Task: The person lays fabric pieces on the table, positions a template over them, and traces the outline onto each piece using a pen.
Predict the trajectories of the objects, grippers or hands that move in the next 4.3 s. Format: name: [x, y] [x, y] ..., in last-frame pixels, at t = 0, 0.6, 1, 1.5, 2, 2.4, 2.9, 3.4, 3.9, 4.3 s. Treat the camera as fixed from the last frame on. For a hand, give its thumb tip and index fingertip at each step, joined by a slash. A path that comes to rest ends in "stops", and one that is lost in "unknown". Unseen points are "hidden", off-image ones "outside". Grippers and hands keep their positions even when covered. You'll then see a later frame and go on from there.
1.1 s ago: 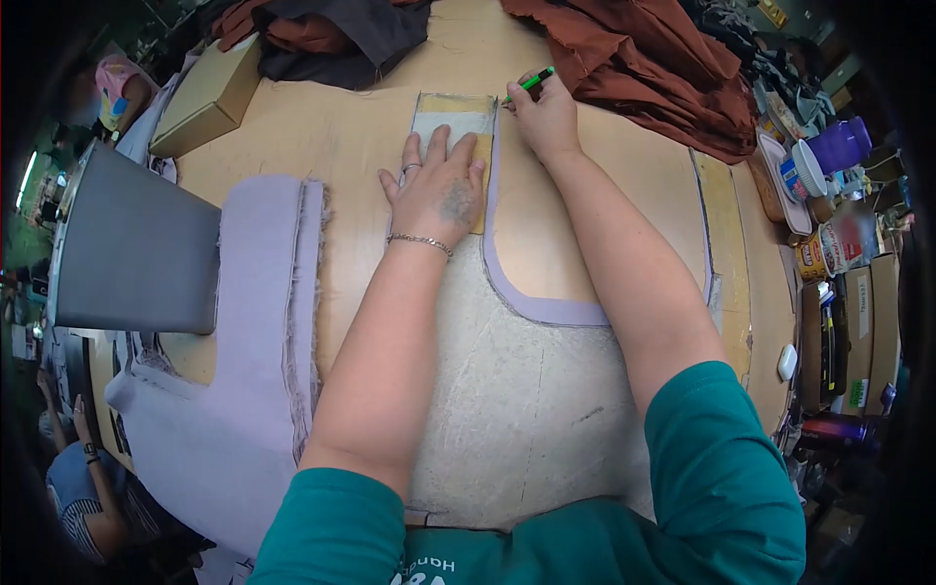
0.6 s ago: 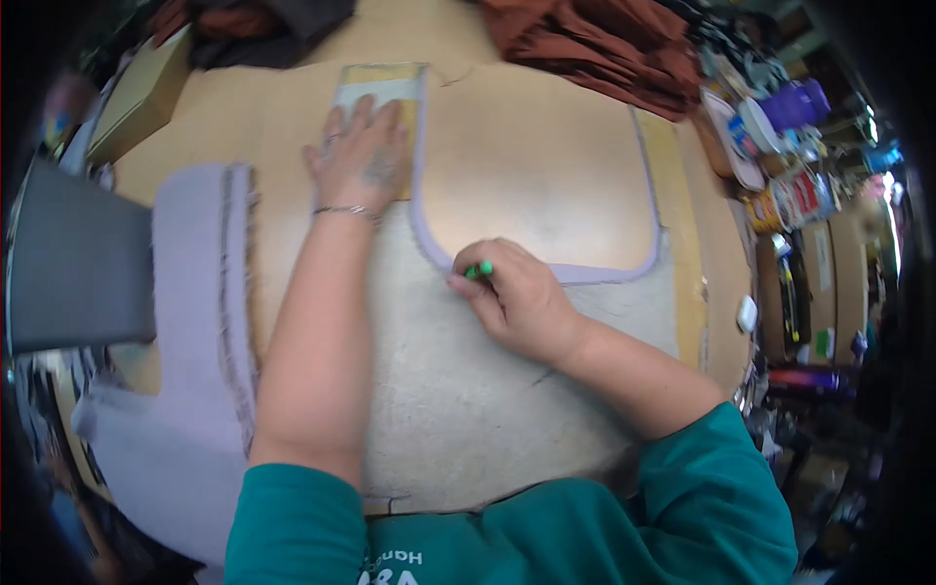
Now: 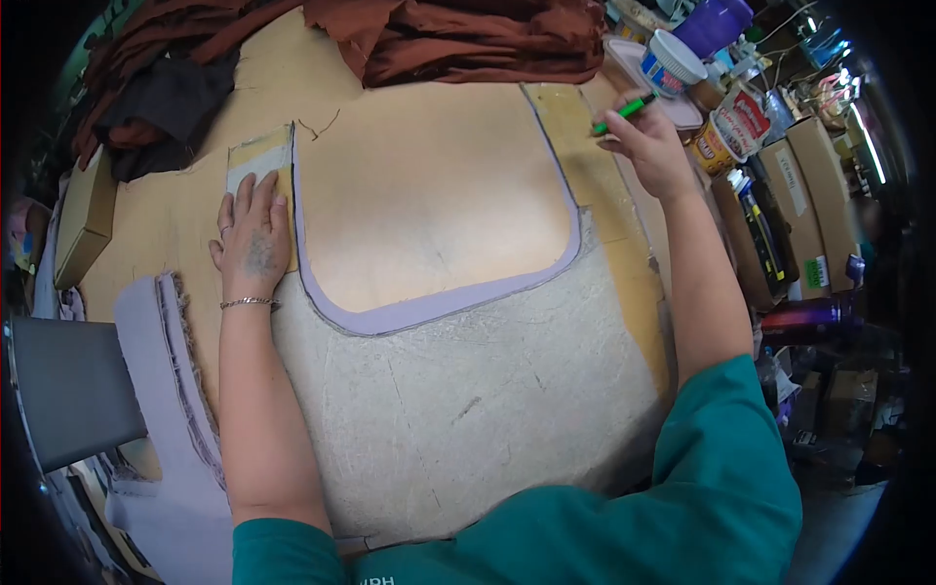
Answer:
green and black pen: [624, 113] [244, 105] [241, 108] [247, 103] [243, 106] [319, 90] [287, 252] [595, 237] [602, 234] [547, 71]
left hand: [279, 200]/[270, 176] [267, 193]/[261, 173] [267, 184]/[256, 160] [268, 184]/[257, 162] [269, 183]/[258, 159] [271, 184]/[259, 158] [270, 184]/[258, 160] [277, 181]/[257, 157] [601, 392]/[613, 324] [599, 389]/[609, 326]
right hand: [605, 118]/[609, 113] [234, 114]/[241, 107] [231, 125]/[237, 117] [229, 124]/[238, 116] [234, 127]/[245, 113] [302, 102]/[312, 95] [286, 265]/[279, 250] [574, 254]/[579, 247] [585, 247]/[589, 239] [535, 87]/[541, 81]

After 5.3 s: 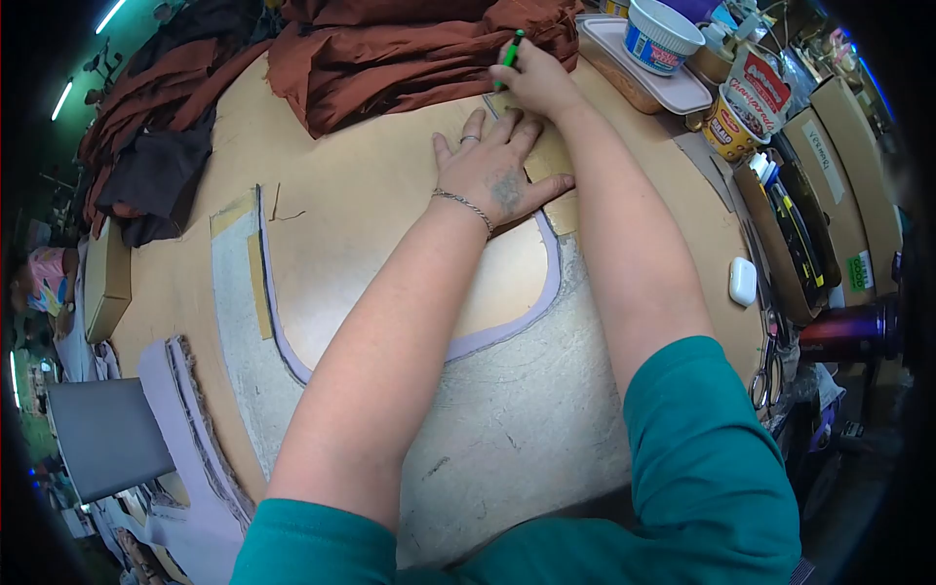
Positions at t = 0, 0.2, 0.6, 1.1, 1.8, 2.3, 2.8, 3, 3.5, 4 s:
green and black pen: [509, 57] [592, 62] [525, 63] [508, 56] [619, 133] [747, 375] [585, 76] [632, 150] [758, 481] [705, 390]
U-shaped gray template with yellow tape: [461, 436] [461, 436] [461, 436] [461, 436] [461, 436] [461, 436] [461, 436] [461, 436] [461, 436] [441, 437]
right hand: [499, 67]/[513, 57] [570, 62]/[580, 56] [512, 66]/[521, 61] [501, 67]/[511, 60] [602, 143]/[613, 138] [728, 371]/[732, 366] [567, 77]/[579, 74] [617, 160]/[628, 157] [740, 470]/[746, 467] [693, 404]/[697, 391]

